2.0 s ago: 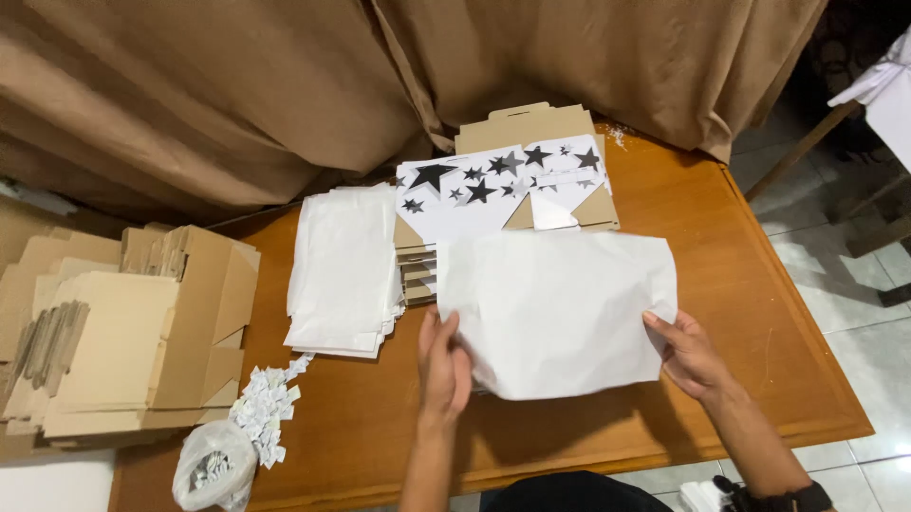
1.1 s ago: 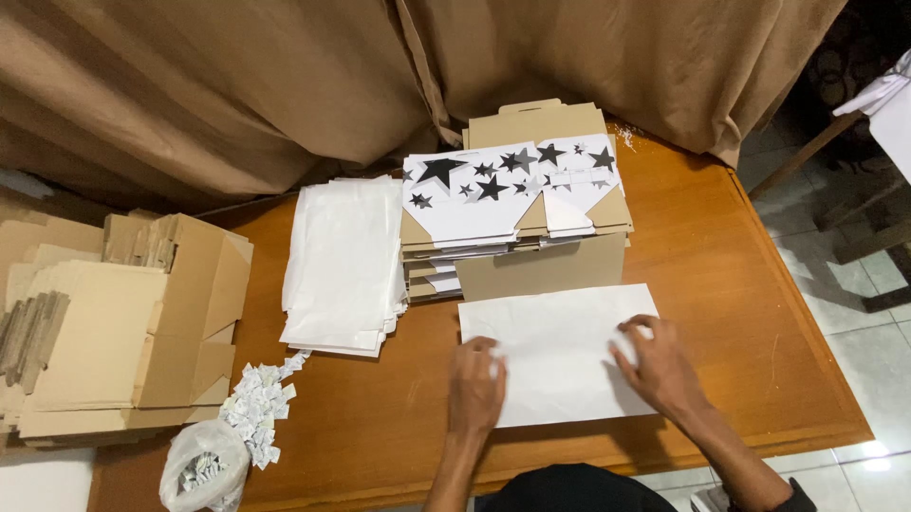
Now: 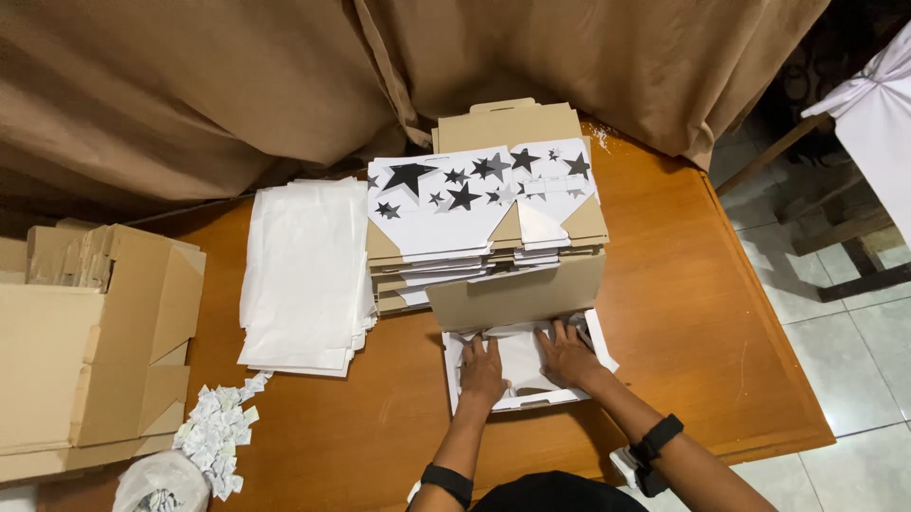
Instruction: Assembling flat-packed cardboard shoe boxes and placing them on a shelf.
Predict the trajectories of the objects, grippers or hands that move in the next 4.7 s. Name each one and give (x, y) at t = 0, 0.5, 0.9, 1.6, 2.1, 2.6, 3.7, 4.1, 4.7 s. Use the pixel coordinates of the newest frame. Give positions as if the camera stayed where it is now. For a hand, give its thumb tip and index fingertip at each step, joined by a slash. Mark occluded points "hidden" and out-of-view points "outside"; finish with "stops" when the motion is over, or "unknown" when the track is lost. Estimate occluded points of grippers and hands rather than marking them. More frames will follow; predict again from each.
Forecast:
white tissue paper sheet: (524, 358) (523, 358) (521, 354) (509, 369) (523, 354) stops
small white silica gel packet: hidden hidden hidden hidden hidden hidden (255, 420) (393, 397) (521, 348)
left hand: (509, 387)/(491, 339) (511, 385)/(491, 333) (506, 377)/(485, 358) (474, 387)/(464, 367) (328, 468)/(308, 455) (257, 467)/(249, 460) (257, 422)/(262, 416) (389, 394)/(389, 392) (516, 350)/(505, 341)
right hand: (543, 372)/(538, 329) (542, 373)/(542, 328) (544, 372)/(545, 337) (514, 382)/(512, 349) (370, 438)/(370, 403) (248, 453)/(249, 429) (247, 425)/(255, 419) (393, 402)/(397, 394) (534, 353)/(536, 330)

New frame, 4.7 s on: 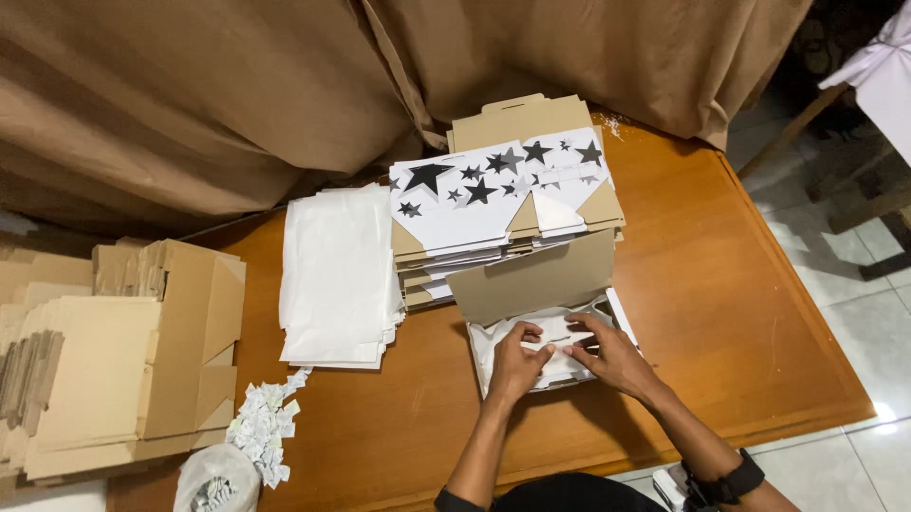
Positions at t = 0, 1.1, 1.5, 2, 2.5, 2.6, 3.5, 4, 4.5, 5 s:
left hand: (549, 345)/(538, 337) (491, 346)/(481, 339) (494, 368)/(482, 354) (491, 373)/(477, 355) (500, 387)/(480, 362) (501, 384)/(481, 363) (533, 383)/(539, 364) (520, 380)/(537, 362) (532, 381)/(537, 368) (534, 386)/(539, 376)
right hand: (568, 346)/(568, 324) (652, 316)/(626, 309) (604, 354)/(614, 331) (592, 372)/(634, 315) (591, 374)/(632, 321) (590, 374)/(631, 324) (574, 384)/(574, 356) (574, 376)/(572, 357) (575, 389)/(564, 366) (567, 397)/(557, 375)

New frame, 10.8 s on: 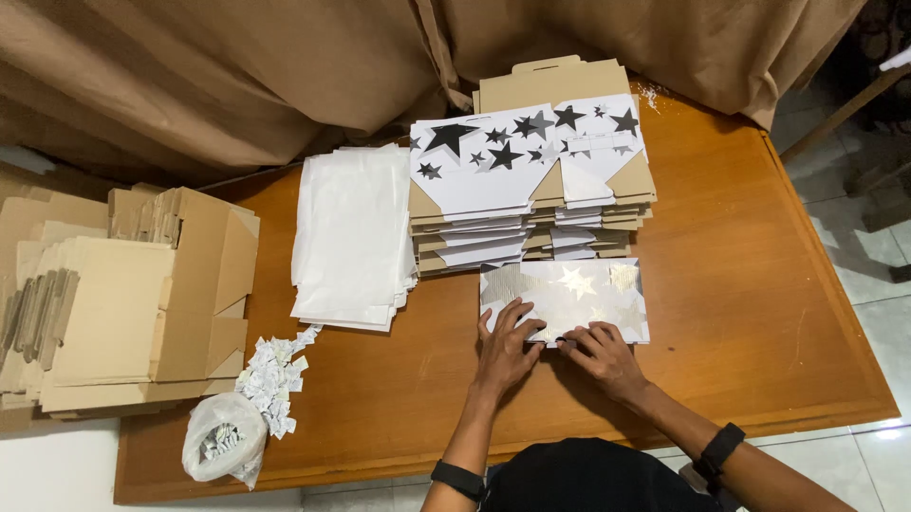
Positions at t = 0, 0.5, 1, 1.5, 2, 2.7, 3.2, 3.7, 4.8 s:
star-patterned shoe box: (562, 303) (563, 304) (556, 302) (542, 315) (460, 359) outside outside hidden hidden
left hand: (541, 350)/(544, 330) (550, 349)/(545, 331) (569, 365)/(561, 364) (599, 373)/(572, 354) (480, 424)/(418, 394) outside unknown
right hand: (579, 358)/(561, 342) (570, 349)/(571, 331) (641, 275)/(645, 262) (633, 304)/(618, 281) (532, 375)/(517, 348) (360, 446)/(332, 434) unknown

